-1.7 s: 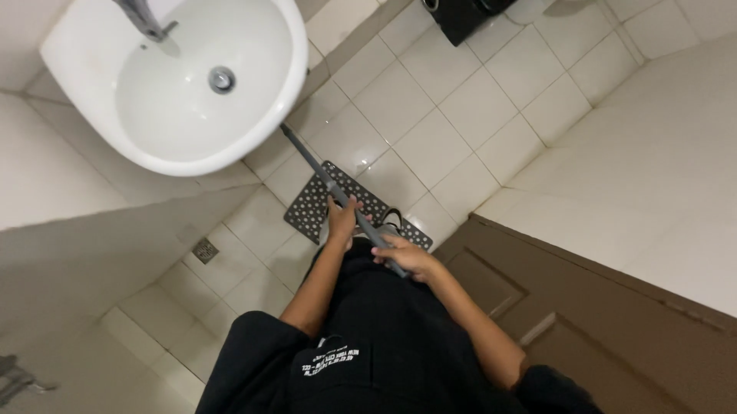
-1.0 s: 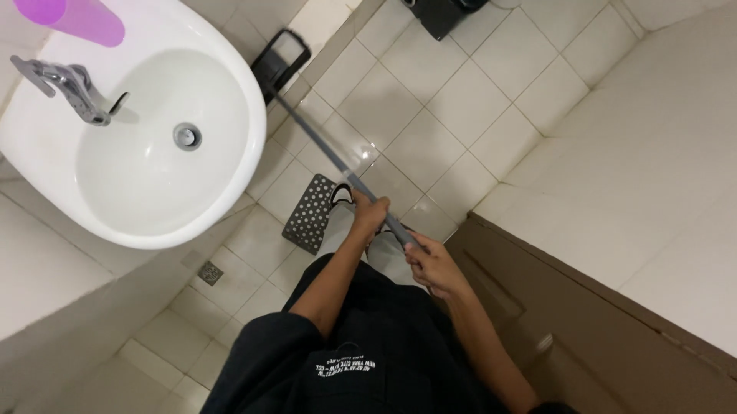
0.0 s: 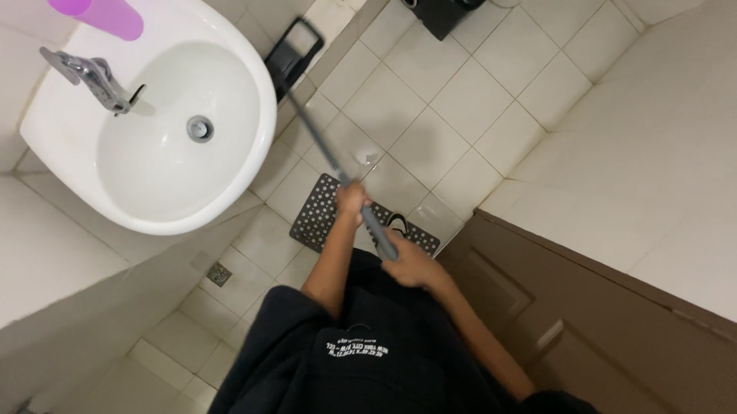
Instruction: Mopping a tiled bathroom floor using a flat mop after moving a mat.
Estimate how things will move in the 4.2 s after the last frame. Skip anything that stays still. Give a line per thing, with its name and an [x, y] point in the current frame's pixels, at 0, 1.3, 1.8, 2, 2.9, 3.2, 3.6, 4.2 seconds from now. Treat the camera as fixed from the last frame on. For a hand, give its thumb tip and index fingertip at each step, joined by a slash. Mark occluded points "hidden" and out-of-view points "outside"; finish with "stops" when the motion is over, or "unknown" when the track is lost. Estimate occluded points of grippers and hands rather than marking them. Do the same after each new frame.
gray flat mop: [320, 141] [363, 61] [382, 9] outside [330, 125] [302, 178] [337, 129] [346, 95]
left hand: [358, 179]/[358, 187] [396, 120]/[393, 124] [412, 72]/[405, 80] [419, 58]/[414, 66] [365, 174]/[367, 179] [344, 213]/[347, 216] [377, 169]/[375, 175] [374, 146]/[375, 152]
right hand: [386, 261]/[388, 225] [401, 172]/[396, 166] [412, 119]/[413, 115] [413, 97]/[416, 96] [378, 249]/[381, 206] [374, 285]/[369, 250] [394, 232]/[388, 213] [374, 217]/[386, 179]

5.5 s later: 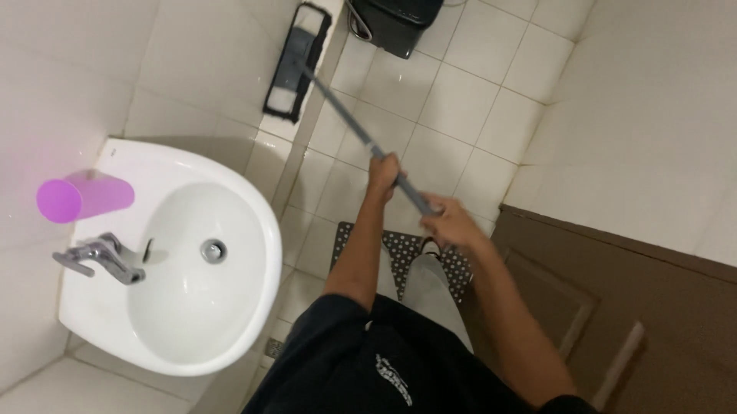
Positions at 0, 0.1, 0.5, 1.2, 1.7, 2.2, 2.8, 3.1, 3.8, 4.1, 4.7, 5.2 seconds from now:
gray flat mop: [354, 124] [355, 102] [353, 123] [414, 258] [465, 262] [455, 256] [343, 183] [327, 146] [335, 81] [334, 90] [316, 233] [321, 205]
left hand: [395, 155]/[397, 163] [397, 135]/[400, 144] [382, 163]/[385, 171] [441, 292]/[439, 295] [471, 300]/[469, 304] [486, 305]/[478, 304] [398, 216]/[394, 216] [375, 190]/[371, 193] [369, 154]/[349, 138] [367, 164]/[365, 165] [376, 286]/[380, 287] [400, 258]/[360, 241]
right hand: [424, 222]/[418, 194] [423, 199]/[418, 172] [399, 246]/[401, 209] [459, 380]/[455, 338] [478, 366]/[475, 335] [509, 409]/[504, 356] [413, 301]/[408, 259] [380, 263]/[373, 227] [365, 184]/[369, 161] [359, 198]/[369, 170] [377, 348]/[375, 293] [391, 310]/[383, 289]

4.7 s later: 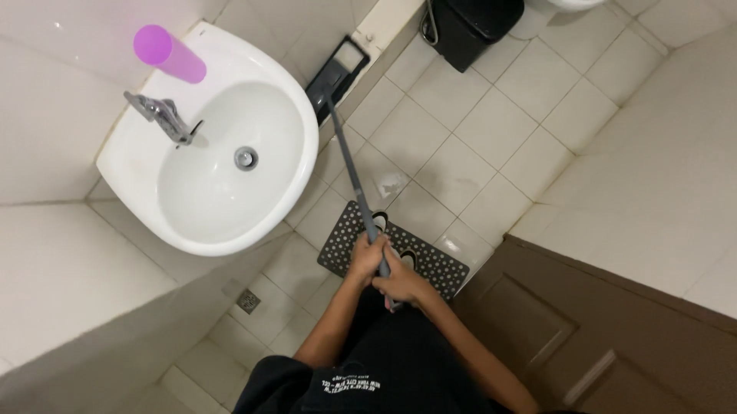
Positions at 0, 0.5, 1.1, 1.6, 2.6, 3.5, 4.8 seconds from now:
gray flat mop: [349, 166] [362, 142] [376, 100] [345, 196] [409, 237] [453, 273] [443, 245]
left hand: [383, 235]/[386, 239] [416, 212]/[383, 191] [400, 158]/[398, 171] [372, 241]/[374, 255] [433, 273]/[431, 282] [443, 326]/[429, 326] [389, 295]/[390, 276]
right hand: [372, 280]/[384, 234] [394, 251]/[392, 233] [381, 211]/[393, 177] [372, 321]/[378, 268] [436, 347]/[441, 320] [429, 369]/[433, 351] outside

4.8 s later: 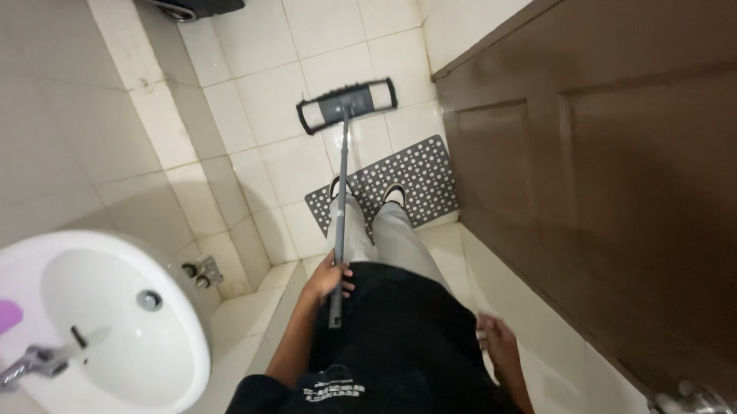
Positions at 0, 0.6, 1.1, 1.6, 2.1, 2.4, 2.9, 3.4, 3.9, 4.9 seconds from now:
gray flat mop: [343, 178] [371, 153] [343, 85] [334, 46] [378, 129] [380, 74] outside [358, 65] [338, 6] [364, 8]
left hand: [346, 264]/[338, 246] [395, 206]/[378, 199] [371, 158]/[349, 137] [358, 108]/[333, 84] [401, 218]/[390, 211] [406, 143]/[394, 141] [363, 0]/outside [393, 126]/[376, 119] [373, 65]/[354, 57] [398, 71]/[399, 80]
right hand: [487, 321]/[478, 320] [409, 223]/[400, 218] [363, 175]/[366, 176] [346, 117]/[348, 115] [397, 252]/[402, 245] [408, 177]/[414, 181] [357, 8]/[361, 19] [414, 175]/[418, 177] [381, 89]/[385, 105] [415, 100]/[418, 95]

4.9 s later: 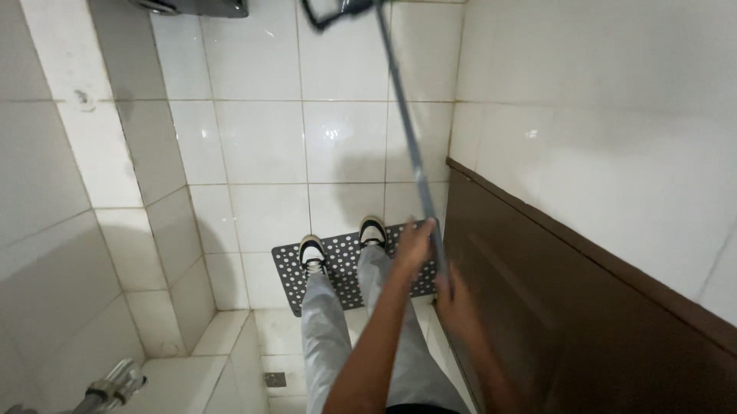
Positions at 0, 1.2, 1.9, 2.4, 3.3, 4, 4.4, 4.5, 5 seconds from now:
gray flat mop: [408, 129] [385, 22] [435, 48] [416, 195] [441, 271] [443, 289] [352, 327] [328, 341] [222, 407]
left hand: [429, 224]/[425, 226] [408, 89]/[392, 74] [435, 139]/[416, 115] [404, 332]/[389, 300] [451, 399]/[444, 360] [407, 364]/[411, 353] [406, 409]/[413, 400] outside/[391, 403] outside
right hand: [441, 279]/[445, 261] [401, 91]/[389, 75] [430, 147]/[417, 139] [399, 340]/[388, 320] [442, 392]/[448, 363] outside/[487, 391] outside outside outside

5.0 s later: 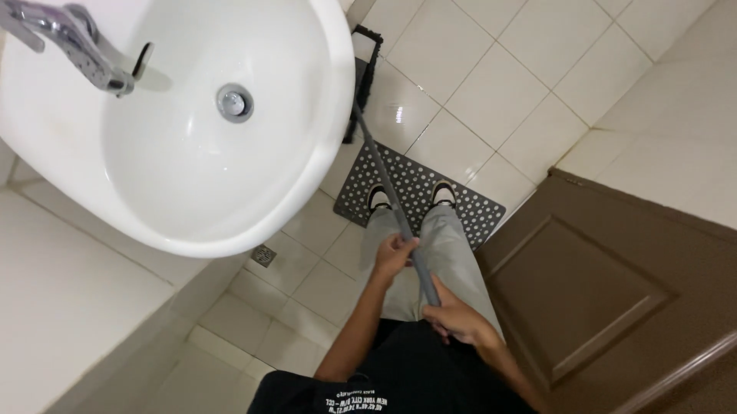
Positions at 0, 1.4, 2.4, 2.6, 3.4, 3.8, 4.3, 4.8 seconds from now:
gray flat mop: [386, 182] [447, 170] [488, 253] [468, 222] outside outside outside outside
left hand: [419, 240]/[413, 238] [481, 235]/[466, 225] [550, 283]/[523, 257] [528, 252]/[503, 225] [502, 56]/[488, 60] outside [434, 91]/[436, 102] [470, 56]/[445, 40]
right hand: [425, 311]/[425, 268] [487, 306]/[486, 267] outside/[607, 408] outside/[575, 373] [545, 152]/[527, 115] [556, 92]/[540, 57] [444, 212]/[459, 145] [492, 169]/[496, 127]

